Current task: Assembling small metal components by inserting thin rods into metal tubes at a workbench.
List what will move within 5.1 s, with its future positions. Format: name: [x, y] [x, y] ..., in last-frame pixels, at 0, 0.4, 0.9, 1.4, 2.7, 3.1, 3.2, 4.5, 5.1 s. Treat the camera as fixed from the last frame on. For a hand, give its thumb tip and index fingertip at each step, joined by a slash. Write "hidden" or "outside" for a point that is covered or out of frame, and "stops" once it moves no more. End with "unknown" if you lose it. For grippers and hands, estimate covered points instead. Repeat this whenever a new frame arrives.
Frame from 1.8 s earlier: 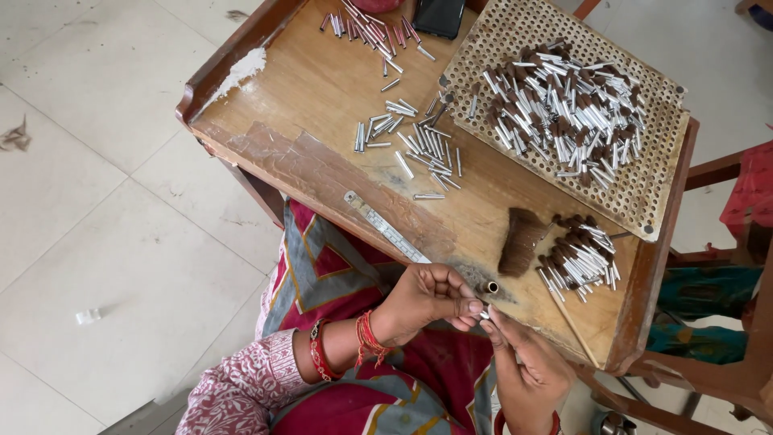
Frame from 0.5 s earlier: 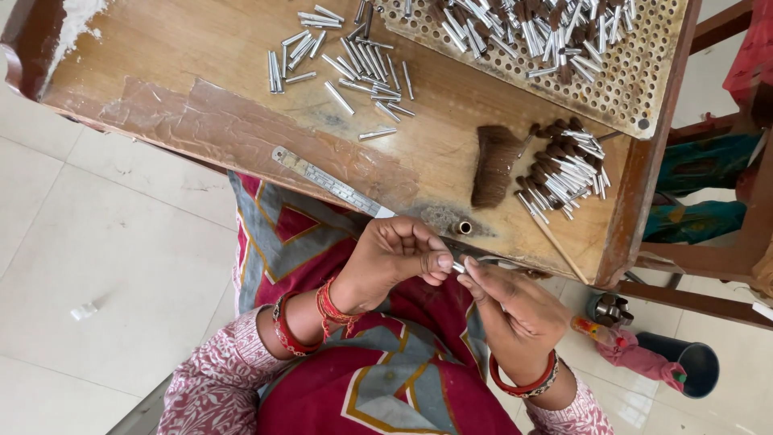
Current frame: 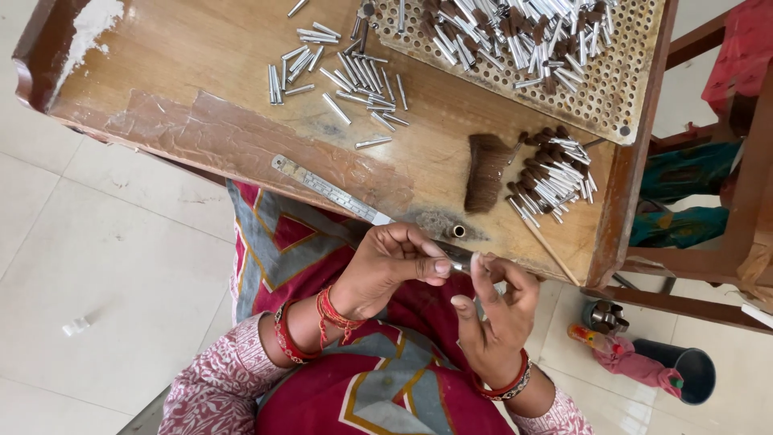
silver metal tube with brown bristles: [457, 266] [453, 263] [430, 213] [444, 220] [464, 247] [468, 251] [468, 250] [411, 238] [567, 209]
thin wooden stick: [545, 245] [545, 245] [537, 235] [474, 254] [547, 234] stops
left hand: [437, 265]/[435, 255] [447, 271]/[450, 249] [425, 219]/[429, 211] [441, 228]/[440, 219] [456, 265]/[453, 249] [457, 266]/[461, 251] [457, 267]/[459, 252] [358, 241]/[379, 214] [459, 196]/[465, 152]
right hand: [453, 293]/[468, 261] [461, 279]/[471, 267] [534, 254]/[542, 241] [489, 281]/[491, 261] [468, 253]/[472, 243] [475, 254]/[477, 246] [475, 256]/[476, 245] [423, 255]/[419, 239] [559, 211]/[568, 199]

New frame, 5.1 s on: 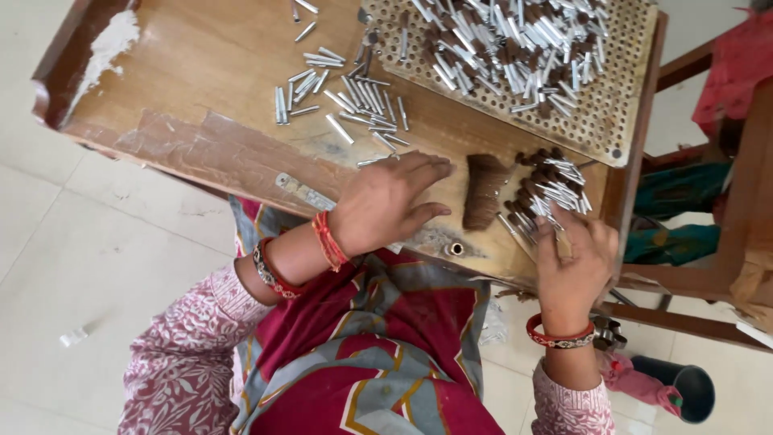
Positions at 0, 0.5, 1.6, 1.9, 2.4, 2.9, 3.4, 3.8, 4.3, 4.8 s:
small brass cylinder cup: [455, 249] [455, 249] [455, 249] [455, 249] [455, 249] [455, 249] [455, 249] [455, 249] [455, 249] [528, 250]
small tuft of brown bristles: hidden hidden hidden hidden [468, 251] [464, 251] [461, 278] [475, 285] [490, 283] [532, 283]
left hand: [445, 210]/[450, 167] [481, 200]/[493, 161] [472, 238]/[502, 164] [469, 240]/[496, 168] [472, 219]/[504, 167] [452, 225]/[454, 181] [448, 277]/[446, 273] [473, 290]/[468, 291] [471, 291]/[473, 293] [508, 257]/[512, 239]
right hand: [545, 224]/[553, 212] [484, 255]/[483, 233] [481, 261]/[483, 253] [484, 262]/[481, 254] [484, 264]/[480, 257] [480, 268]/[473, 248] [463, 293]/[464, 285] [476, 300]/[489, 276] [505, 292]/[507, 286] [541, 276]/[546, 274]

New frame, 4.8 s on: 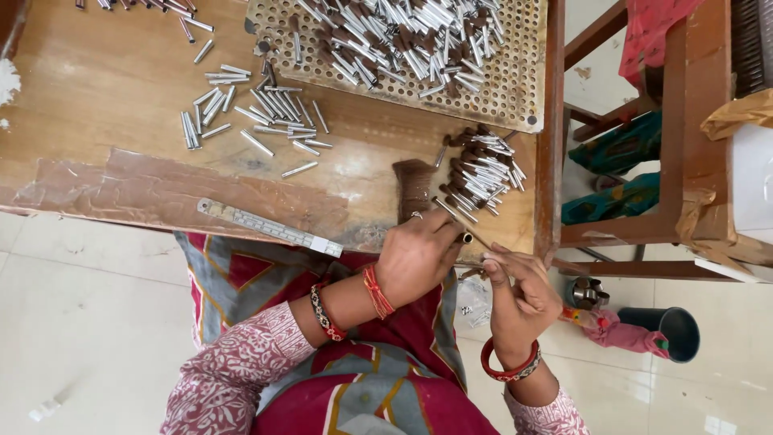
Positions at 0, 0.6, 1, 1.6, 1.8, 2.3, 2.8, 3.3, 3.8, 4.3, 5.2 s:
small brass cylinder cup: [464, 238] [432, 264] [435, 267] [428, 266] [428, 252] [404, 242] [400, 247] [404, 245] [405, 249] [409, 246] [402, 242]
small tuft of brown bristles: [479, 268] [439, 263] [422, 268] [410, 269] [413, 250] [396, 244] [390, 249] [394, 246] [389, 250] [393, 250] [397, 244]
left hand: [456, 246]/[457, 228] [419, 273]/[429, 255] [416, 273]/[423, 256] [411, 277]/[411, 238] [391, 261]/[393, 211] [301, 179]/[295, 171] [296, 174]/[297, 169] [346, 225]/[335, 204] [398, 270]/[382, 250] [401, 267]/[387, 251] [387, 260]/[384, 252]
right hand: [487, 260]/[491, 257] [447, 269]/[449, 258] [432, 282]/[447, 251] [423, 280]/[438, 245] [420, 260]/[426, 240] [398, 251]/[402, 237] [392, 258]/[397, 244] [397, 256]/[401, 241] [411, 260]/[409, 239] [415, 261]/[412, 239] [403, 251]/[404, 237]

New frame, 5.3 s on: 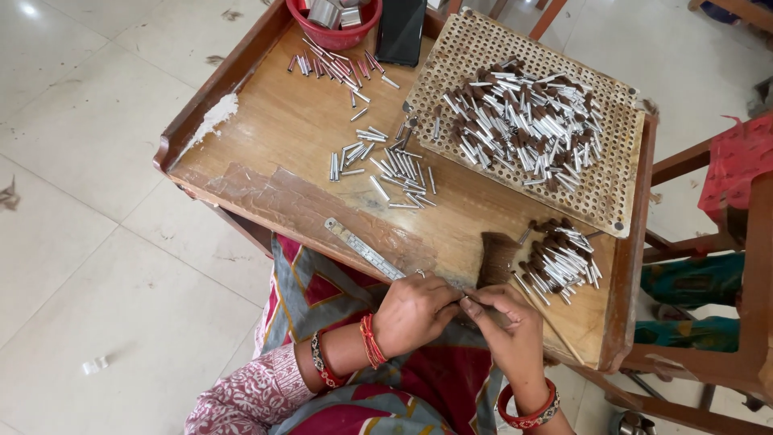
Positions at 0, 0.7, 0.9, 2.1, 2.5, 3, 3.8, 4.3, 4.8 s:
small tuft of brown bristles: [463, 297] [470, 313] [470, 324] [464, 342] [457, 343] [481, 339] [476, 339] [464, 325] [469, 331]
left hand: [451, 311]/[452, 301] [457, 310]/[466, 320] [459, 318]/[469, 332] [460, 346]/[454, 345] [454, 349]/[455, 347] [409, 200]/[410, 200] [392, 224]/[415, 197] [450, 307]/[452, 303] [452, 312]/[453, 313]
right hand: [469, 305]/[470, 295] [486, 325]/[486, 317] [481, 332]/[481, 324] [465, 355]/[473, 332] [470, 352]/[467, 334] [486, 341]/[491, 330] [483, 343]/[488, 330] [480, 333]/[482, 327] [475, 332]/[480, 324]

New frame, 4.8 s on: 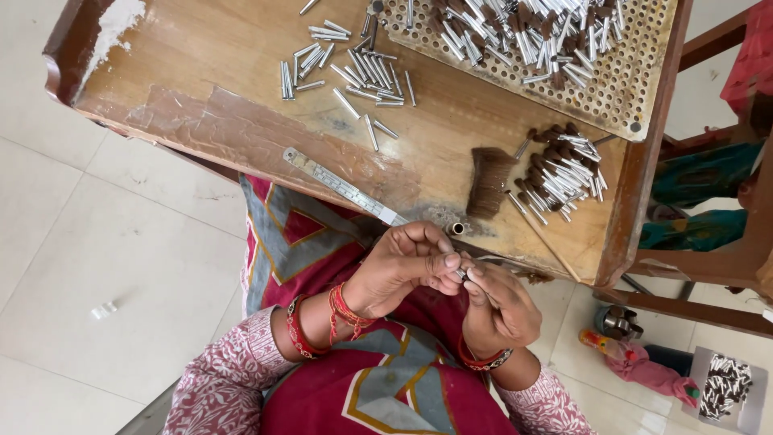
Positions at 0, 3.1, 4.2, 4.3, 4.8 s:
small tuft of brown bristles: [465, 274] [448, 289] [407, 263] [402, 260] [423, 254]
silver metal tube: [460, 273] [442, 287] [403, 261] [398, 258] [403, 254]
left hand: [447, 256]/[447, 255] [431, 278]/[432, 273] [392, 250]/[395, 248] [385, 249]/[389, 245] [380, 252]/[383, 242]

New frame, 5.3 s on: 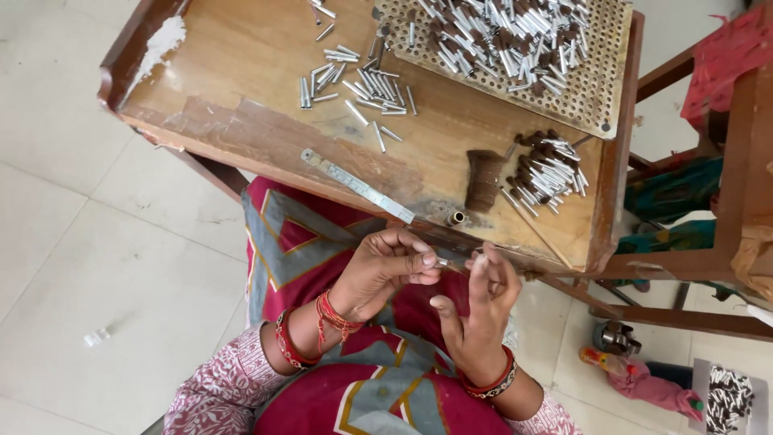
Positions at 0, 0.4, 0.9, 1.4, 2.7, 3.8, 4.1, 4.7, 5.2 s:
thin wooden stick: [537, 230] [537, 230] [528, 226] [477, 252] [531, 237] stops
silver metal tube: [440, 261] [446, 257] [439, 219] [446, 218] [456, 261] [458, 261] [465, 260] [414, 240] [412, 237]
left hand: [422, 257]/[423, 250] [441, 256]/[442, 248] [433, 221]/[437, 216] [444, 223]/[443, 216] [452, 272]/[452, 263] [448, 280]/[444, 258] [428, 300]/[439, 289] [368, 235]/[375, 209] [372, 235]/[379, 209]
right hand: [431, 293]/[466, 251] [450, 271]/[464, 245] [530, 251]/[538, 236] [493, 278]/[493, 261] [464, 267]/[466, 255] [461, 274]/[464, 267] [469, 268]/[471, 261] [424, 252]/[419, 237] [424, 252]/[418, 236]

